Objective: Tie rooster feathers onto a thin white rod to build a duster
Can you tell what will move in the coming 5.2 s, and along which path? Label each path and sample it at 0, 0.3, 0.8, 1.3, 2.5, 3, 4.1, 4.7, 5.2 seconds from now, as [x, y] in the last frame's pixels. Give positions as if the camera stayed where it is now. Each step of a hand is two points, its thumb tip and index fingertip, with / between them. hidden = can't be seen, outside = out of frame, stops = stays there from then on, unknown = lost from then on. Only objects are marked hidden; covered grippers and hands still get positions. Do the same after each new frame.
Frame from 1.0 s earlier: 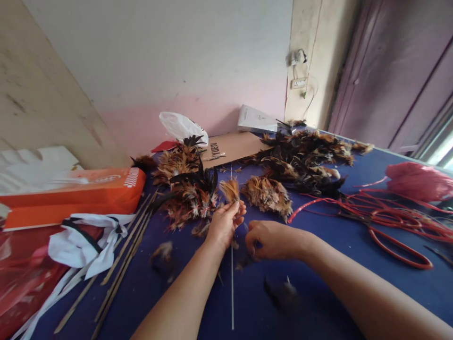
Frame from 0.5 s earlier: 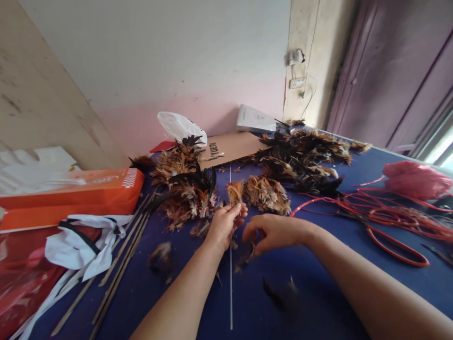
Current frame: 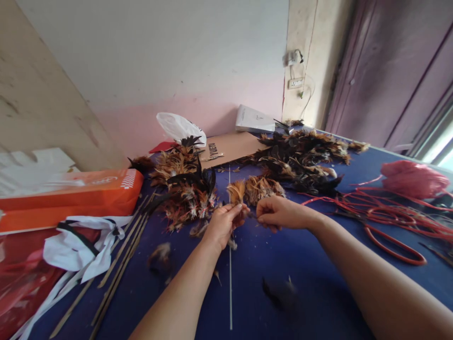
bunch of orange-brown rooster feathers: [236, 194] [249, 197] [258, 203] [235, 193] [239, 193] [244, 195] [243, 195] [255, 194] [254, 195]
left hand: [243, 205]/[246, 206] [252, 212]/[255, 216] [256, 218]/[257, 221] [242, 205]/[245, 205] [246, 205]/[248, 206] [252, 210]/[254, 211] [252, 209]/[253, 210] [260, 216]/[262, 215] [259, 219]/[261, 223]
right hand: [262, 221]/[262, 222] [267, 221]/[266, 222] [264, 210]/[260, 209] [266, 192]/[268, 191] [251, 199]/[254, 204] [250, 203]/[251, 207] [248, 220]/[249, 212] [251, 207]/[252, 210] [251, 210]/[253, 213]

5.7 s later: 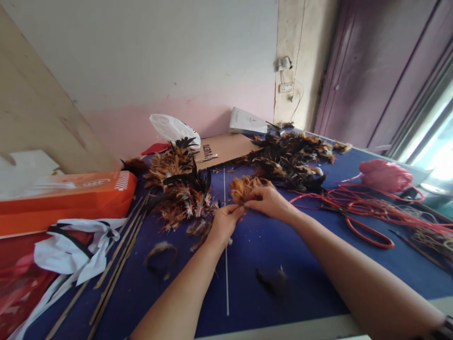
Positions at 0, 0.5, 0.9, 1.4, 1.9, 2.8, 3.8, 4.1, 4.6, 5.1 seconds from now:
bunch of orange-brown rooster feathers: [241, 192] [234, 193] [231, 193] [237, 195] [241, 195] [239, 196] [233, 196] [236, 197] [231, 195] [235, 193]
dark feather with grey down: [273, 280] [270, 288] [257, 195] hidden hidden hidden hidden hidden hidden hidden
right hand: [247, 204]/[246, 204] [288, 276]/[273, 281] [258, 205]/[262, 212] [248, 206]/[248, 209] [252, 210]/[250, 210] [249, 216]/[247, 210] [247, 219]/[241, 205] [249, 216]/[245, 210] [248, 212]/[243, 210] [251, 207]/[248, 210]

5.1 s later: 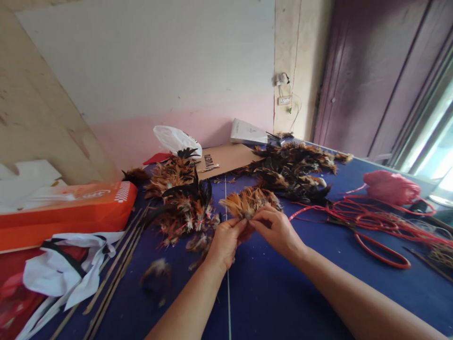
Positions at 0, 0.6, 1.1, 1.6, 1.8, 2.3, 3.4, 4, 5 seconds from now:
bunch of orange-brown rooster feathers: [238, 206] [231, 205] [215, 207] [213, 209] [213, 208] [212, 209] [219, 205] [210, 210] [225, 210]
left hand: [249, 220]/[250, 222] [245, 217]/[246, 219] [229, 213]/[231, 213] [228, 213]/[229, 213] [227, 213]/[228, 213] [226, 213]/[227, 212] [234, 211]/[235, 210] [224, 214]/[224, 212] [236, 218]/[238, 217]
right hand: [254, 221]/[252, 224] [263, 206]/[262, 209] [264, 205]/[265, 206] [276, 207]/[271, 207] [276, 208]/[268, 205] [249, 209]/[252, 208] [258, 203]/[255, 204] [255, 216]/[254, 220] [241, 215]/[238, 217]

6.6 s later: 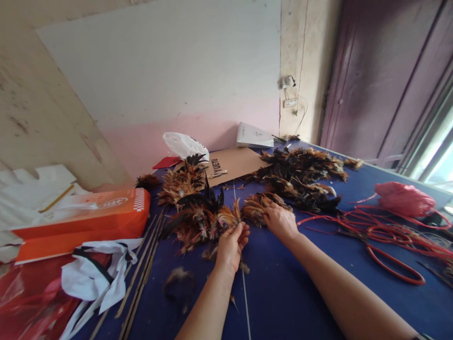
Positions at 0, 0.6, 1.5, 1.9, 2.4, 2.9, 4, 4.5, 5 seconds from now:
bunch of orange-brown rooster feathers: [237, 215] [234, 213] [249, 209] [240, 217] [241, 221] [238, 223] [241, 224] [244, 228] [251, 228]

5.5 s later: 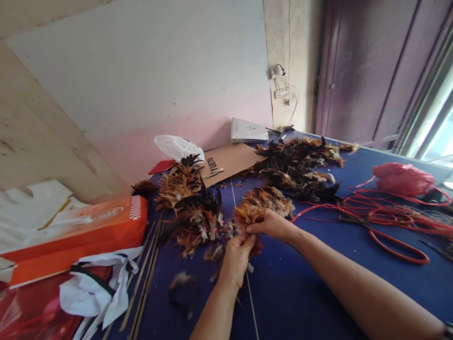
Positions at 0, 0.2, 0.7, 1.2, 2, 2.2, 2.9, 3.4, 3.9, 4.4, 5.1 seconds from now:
bunch of orange-brown rooster feathers: [246, 222] [237, 223] [233, 220] [231, 218] [292, 187] [302, 187] [285, 179] [286, 182] [291, 188] [278, 179] [308, 178]
red-handled scissors: [386, 237] [386, 237] [386, 237] [386, 237] [388, 234] [390, 231] [394, 227] [413, 222] [395, 220] [373, 229] [392, 231]
length of red plastic string: [306, 210] [306, 210] [306, 210] [306, 210] [351, 202] [352, 203] [343, 175] [352, 181] [357, 193] [350, 201] [363, 213]
left hand: [257, 234]/[260, 236] [249, 231]/[252, 231] [246, 232]/[248, 231] [245, 231]/[245, 229] [306, 200]/[308, 201] [311, 201]/[312, 202] [294, 188]/[297, 186] [295, 194]/[299, 192] [301, 202]/[305, 202] [294, 187]/[297, 186] [323, 188]/[322, 195]
right hand: [248, 230]/[249, 231] [247, 231]/[247, 224] [248, 238]/[241, 225] [313, 222]/[305, 216] [398, 236]/[367, 223] [392, 235]/[367, 222] [388, 234]/[368, 214] [395, 231]/[366, 220] [358, 214]/[365, 230] [343, 223]/[340, 226] [363, 233]/[354, 228]

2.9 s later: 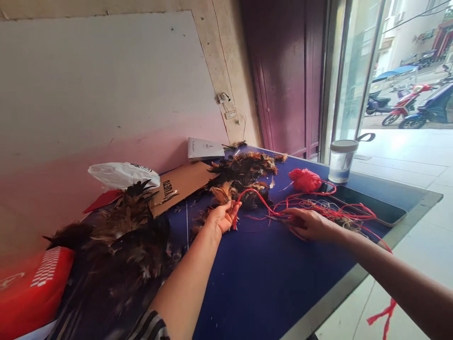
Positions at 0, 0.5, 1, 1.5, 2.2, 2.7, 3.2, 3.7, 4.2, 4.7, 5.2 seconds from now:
bunch of orange-brown rooster feathers: [223, 196] [222, 200] [224, 205] [212, 199] [236, 194] [228, 198] [220, 202] [185, 213] [187, 225] [150, 237] [152, 243]
red-handled scissors: [293, 222] [286, 219] [277, 221] [270, 230] [270, 231] [297, 202] [293, 214] [301, 206] [294, 219] stops
length of red plastic string: [249, 191] [250, 196] [245, 207] [241, 215] [251, 222] [247, 230] [243, 237] [204, 252] [197, 269] [147, 337] [154, 330]
left hand: [232, 203]/[233, 201] [232, 209]/[233, 207] [233, 217]/[235, 216] [226, 204]/[228, 203] [246, 201]/[249, 206] unknown
right hand: [294, 227]/[283, 214] [283, 228]/[273, 222] [263, 219]/[271, 231] [257, 230]/[260, 232] [260, 236]/[259, 233] [284, 200]/[293, 215] [283, 220]/[276, 214] [292, 209]/[286, 207] [272, 213]/[269, 214] [192, 282]/[192, 288] [200, 282]/[197, 284]

